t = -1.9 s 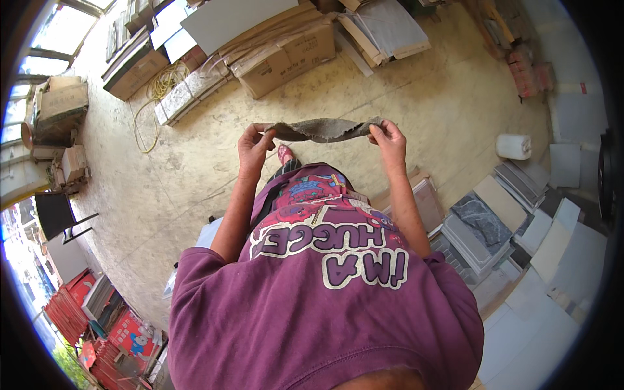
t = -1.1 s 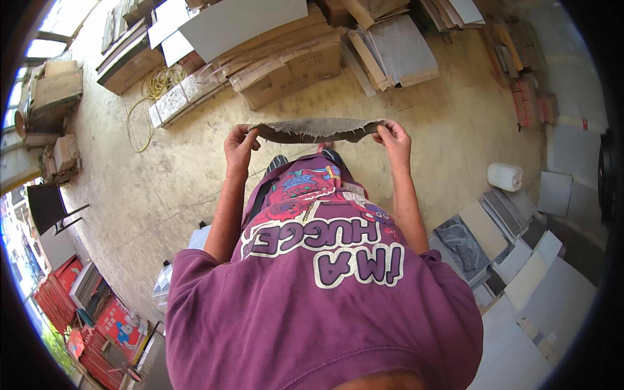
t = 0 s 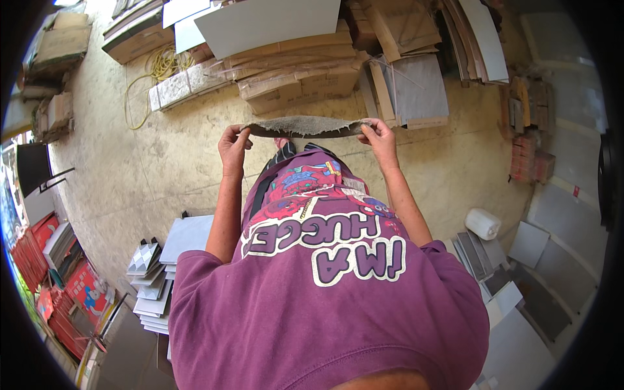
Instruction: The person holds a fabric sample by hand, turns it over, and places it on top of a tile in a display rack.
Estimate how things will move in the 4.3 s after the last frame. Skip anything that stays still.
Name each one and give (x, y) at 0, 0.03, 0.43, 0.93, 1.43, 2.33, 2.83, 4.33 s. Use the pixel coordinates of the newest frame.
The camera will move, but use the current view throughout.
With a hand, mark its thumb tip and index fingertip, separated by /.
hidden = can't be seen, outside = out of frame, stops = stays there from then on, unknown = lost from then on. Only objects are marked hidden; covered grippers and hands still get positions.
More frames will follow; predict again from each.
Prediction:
grey frayed fabric piece: (305, 126) (304, 124) (297, 101) (314, 82) (346, 55) (325, 50) (243, 74) (318, 45)
left hand: (247, 129)/(246, 129) (246, 127)/(245, 126) (240, 104)/(238, 104) (262, 92)/(259, 90) (311, 43)/(307, 44) (290, 35)/(289, 35) (199, 59)/(199, 60) (292, 27)/(292, 27)
right hand: (364, 126)/(363, 123) (364, 124)/(362, 121) (360, 105)/(358, 105) (368, 85)/(366, 84) (386, 75)/(384, 77) (340, 83)/(341, 83) (263, 94)/(263, 94) (331, 74)/(331, 74)

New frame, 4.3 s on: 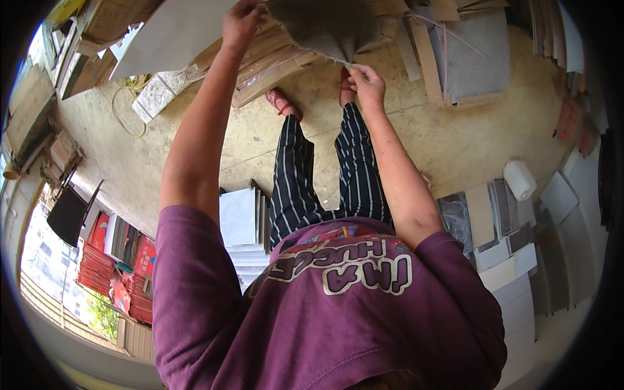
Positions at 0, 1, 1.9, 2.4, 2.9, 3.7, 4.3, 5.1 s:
grey frayed fabric piece: (322, 23) (242, 74) (371, 68) (368, 74) (352, 86) (312, 154) (362, 180) (418, 175)
pink plastic packing strap: hidden (221, 95) (221, 95) (222, 94) (201, 99) (190, 153) (271, 196) (485, 265)
left hand: (264, 5)/(264, 3) (196, 39)/(197, 36) (321, 84)/(319, 76) (258, 108)/(251, 115) (230, 121)/(233, 122) (213, 181)/(225, 176) (348, 219)/(354, 221) (452, 282)/(441, 278)
right hand: (351, 68)/(351, 66) (292, 88)/(291, 87) (436, 84)/(430, 81) (404, 84)/(399, 81) (396, 91)/(390, 90) (323, 163)/(319, 152) (359, 194)/(355, 185) (447, 165)/(413, 171)

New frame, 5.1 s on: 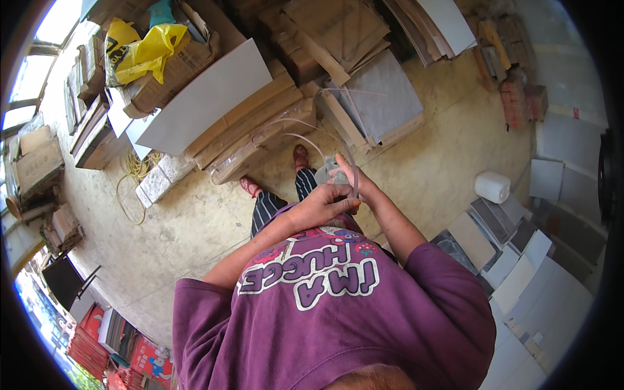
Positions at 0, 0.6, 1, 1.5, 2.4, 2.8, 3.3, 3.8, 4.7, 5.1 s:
grey frayed fabric piece: (330, 174) (339, 181) (338, 175) (345, 114) (359, 55) (356, 135) (337, 152) (306, 143) (281, 157) (251, 165)
pink plastic packing strap: (327, 144) (349, 150) (350, 163) (369, 111) (377, 13) (362, 24) hidden hidden hidden hidden
left hand: (358, 203)/(352, 209) (364, 212)/(359, 214) (363, 223)/(358, 232) (347, 207)/(343, 213) (353, 83)/(351, 88) (334, 98)/(325, 82) (336, 176)/(338, 159) (296, 164)/(295, 154) (260, 191)/(258, 185) (235, 202)/(235, 197)
right hand: (340, 155)/(330, 177) (347, 171)/(348, 185) (354, 146)/(337, 152) (367, 99)/(361, 91) (378, 29)/(388, 23) (366, 128)/(369, 124) (338, 150)/(335, 146) (307, 160)/(311, 143) (293, 162)/(295, 155) (271, 143)/(264, 139)

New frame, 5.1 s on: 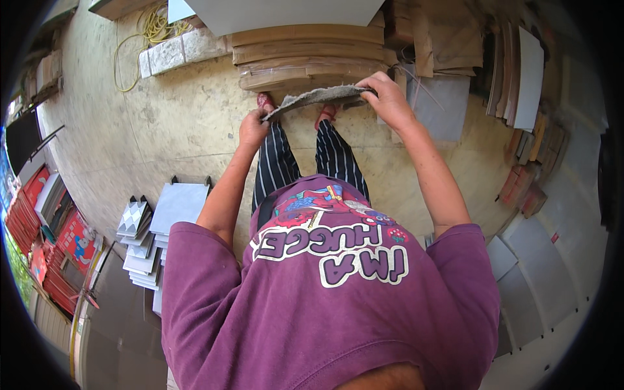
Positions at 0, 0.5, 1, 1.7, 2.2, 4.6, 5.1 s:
grey frayed fabric piece: (318, 97) (233, 75) (266, 51) (413, 85) (347, 58) (216, 65) (363, 60)
left hand: (265, 121)/(267, 115) (216, 118)/(215, 115) (266, 94)/(263, 94) (392, 54)/(393, 51) (309, 40)/(309, 36) (187, 116)/(189, 113) (345, 76)/(345, 78)
right hand: (367, 95)/(362, 86) (269, 36)/(266, 36) (309, 32)/(306, 31) (433, 123)/(435, 120) (347, 98)/(349, 94) (244, 44)/(242, 44) (400, 75)/(400, 72)

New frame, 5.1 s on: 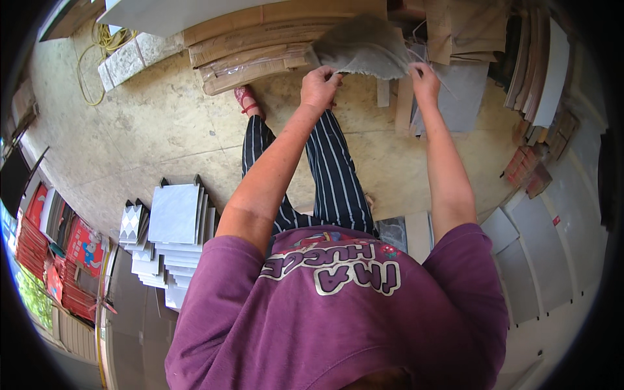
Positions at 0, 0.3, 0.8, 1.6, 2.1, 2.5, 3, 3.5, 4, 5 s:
grey frayed fabric piece: (363, 49) (365, 76) (340, 122) (255, 241) (242, 267) (241, 276) (247, 275) (254, 286) (258, 290) (264, 304)
left hand: (338, 74)/(338, 75) (318, 94)/(317, 92) (280, 166)/(277, 163) (236, 255)/(232, 252) (240, 277)/(238, 275) (253, 289)/(250, 287) (258, 291)/(255, 288) (271, 299)/(268, 298) (269, 300)/(266, 298) (276, 304)/(273, 302)
right hand: (412, 68)/(411, 64) (437, 100)/(437, 95) (422, 108)/(421, 101) (321, 214)/(313, 212) (246, 247)/(240, 247) (218, 252)/(212, 252) (214, 249)/(209, 247) (220, 261)/(213, 260) (230, 275)/(224, 274) (241, 306)/(237, 305)

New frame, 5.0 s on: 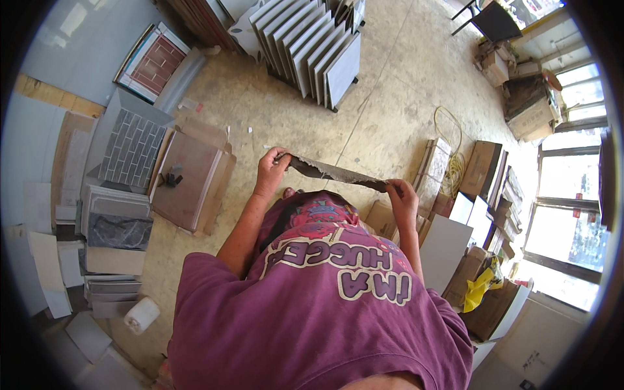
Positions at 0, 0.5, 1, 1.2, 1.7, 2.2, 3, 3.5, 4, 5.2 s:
grey frayed fabric piece: (335, 174) (314, 161) (322, 104) (327, 95) (316, 88) (293, 53) (320, 29) (360, 31) (341, 33) outside
left hand: (288, 156)/(290, 153) (272, 151)/(272, 150) (277, 112)/(276, 111) (281, 105)/(280, 104) (270, 84)/(269, 84) (252, 49)/(252, 49) (296, 10)/(297, 10) (353, 7)/(353, 8) (340, 14)/(341, 16) outside
right hand: (390, 187)/(391, 183) (373, 163)/(373, 160) (375, 106)/(375, 104) (378, 97)/(378, 95) unknown

